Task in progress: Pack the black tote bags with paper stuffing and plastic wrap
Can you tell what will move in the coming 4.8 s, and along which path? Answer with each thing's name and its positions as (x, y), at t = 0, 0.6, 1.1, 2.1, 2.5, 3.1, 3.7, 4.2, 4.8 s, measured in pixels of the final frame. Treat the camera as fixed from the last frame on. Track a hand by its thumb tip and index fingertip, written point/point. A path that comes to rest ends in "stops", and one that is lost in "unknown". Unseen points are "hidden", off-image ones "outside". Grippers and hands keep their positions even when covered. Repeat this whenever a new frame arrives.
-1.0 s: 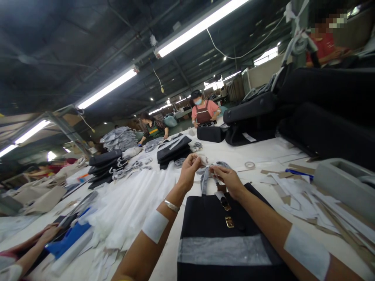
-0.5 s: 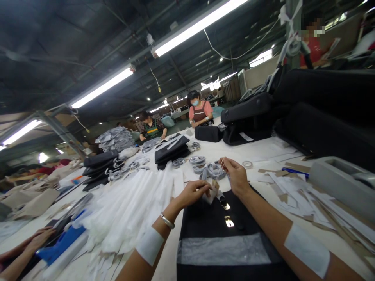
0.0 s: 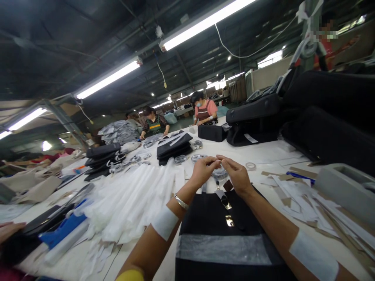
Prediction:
black tote bag: (227, 236) (227, 236) (227, 236) (224, 236) (222, 218) (222, 232) stops
small hang tag with string: (226, 184) (212, 167) hidden hidden hidden (202, 179) (201, 180) (189, 186) (182, 187)
left hand: (220, 161)/(222, 163) (215, 147)/(215, 147) (204, 181)/(203, 180) (209, 184)/(210, 181) (195, 178)/(196, 175) (199, 181)/(197, 170) (203, 181)/(199, 166) (190, 185)/(187, 172) (176, 187)/(174, 169)
right hand: (222, 161)/(217, 157) (210, 174)/(208, 162) (214, 172)/(214, 176) (210, 185)/(208, 188) (207, 177)/(205, 177) (205, 183)/(201, 173) (207, 180)/(204, 180) (211, 176)/(205, 174) (209, 177)/(205, 176)

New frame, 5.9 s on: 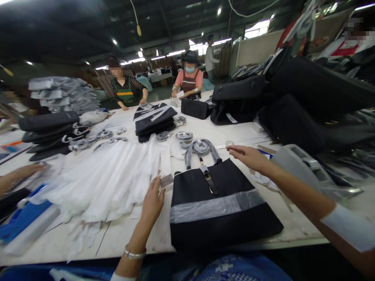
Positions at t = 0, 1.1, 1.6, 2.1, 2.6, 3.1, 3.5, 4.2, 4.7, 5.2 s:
black tote bag: (216, 201) (222, 204) (220, 202) (218, 200) (221, 205) (221, 205) (224, 201) (235, 197) stops
small hang tag with string: (166, 180) (175, 175) stops
white foam padding strip: hidden hidden (161, 159) (163, 157) (203, 142) (263, 138) (258, 154) (262, 150) (269, 144) (248, 156)
left hand: (163, 188)/(161, 175) (183, 203)/(184, 199) (166, 180)/(169, 173) (167, 158)/(164, 156) (203, 145)/(203, 143) (258, 151)/(256, 147) (241, 162)/(240, 160) (254, 149)/(258, 144) (237, 149)/(239, 153) (235, 148)/(237, 153)
right hand: (228, 151)/(225, 149) (254, 191)/(251, 187) unknown

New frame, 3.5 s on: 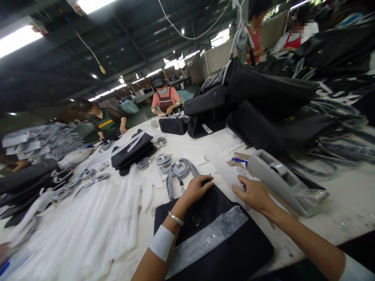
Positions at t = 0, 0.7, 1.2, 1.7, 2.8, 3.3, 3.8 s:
black tote bag: (208, 230) (209, 231) (209, 230) (209, 228) (176, 213) (186, 219) (196, 225)
white foam padding strip: (226, 172) (225, 171) (233, 159) (217, 177) hidden hidden (211, 182)
left hand: (213, 183)/(214, 179) (218, 170)/(222, 162) (206, 171)/(212, 172) (206, 168)/(210, 171) (206, 167)/(211, 166) unknown
right hand: (233, 185)/(239, 189) (227, 179)/(228, 173) (221, 172)/(224, 174) (229, 202)/(231, 202) unknown

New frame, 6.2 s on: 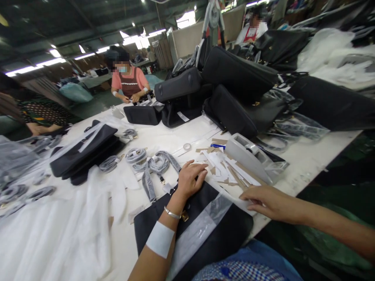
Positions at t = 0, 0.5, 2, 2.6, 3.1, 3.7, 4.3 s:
black tote bag: (195, 226) (196, 224) (194, 239) (186, 246) (176, 255) (182, 243) (179, 245)
white foam padding strip: (223, 192) (224, 194) (215, 186) hidden hidden hidden hidden
white foam padding strip: (118, 199) (118, 199) (118, 199) (118, 199) (113, 202) (107, 237) (128, 228)
left hand: (204, 171)/(207, 166) (212, 175)/(213, 175) (214, 179)/(216, 175) (131, 176)/(127, 174) (114, 186)/(116, 187) (101, 255)/(104, 249) (131, 262)/(120, 274)
right hand: (247, 206)/(242, 206) (239, 202)/(232, 199) (217, 217)/(211, 198) unknown

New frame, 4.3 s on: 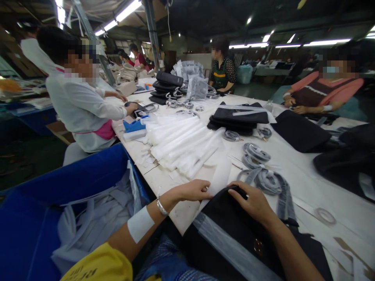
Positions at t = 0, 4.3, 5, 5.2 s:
black tote bag: (243, 246) (254, 224) (249, 224) (250, 225)
white foam padding strip: (218, 180) (211, 207) stops
left hand: (213, 197)/(206, 192) (201, 227)/(198, 223) (194, 221)/(194, 221) (198, 223)/(199, 222)
right hand: (230, 189)/(228, 184) (218, 201)/(219, 197) (229, 189)/(219, 177) (238, 196)/(228, 182)

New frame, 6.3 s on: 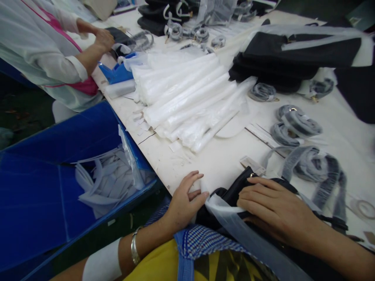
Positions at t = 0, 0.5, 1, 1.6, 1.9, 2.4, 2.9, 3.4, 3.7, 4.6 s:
black tote bag: (284, 238) (290, 243) (290, 261) outside (281, 268) (276, 263) (278, 261) (270, 259) (271, 257) (271, 253)
white foam padding strip: (214, 203) (217, 208) (219, 202) (225, 195) (226, 196) (226, 193) (227, 190) (224, 194) stops
left hand: (208, 193)/(203, 177) (211, 206)/(214, 206) (214, 212)/(216, 197) (212, 219)/(214, 198) (211, 218)/(216, 198) (236, 211)/(246, 193) (232, 201)/(233, 175) (231, 203)/(235, 181) (230, 203)/(236, 182) (229, 204)/(236, 184)
right hand: (245, 212)/(239, 207) (234, 214)/(226, 197) (227, 200)/(216, 185) outside/(328, 242) (276, 262)/(291, 243) outside unknown

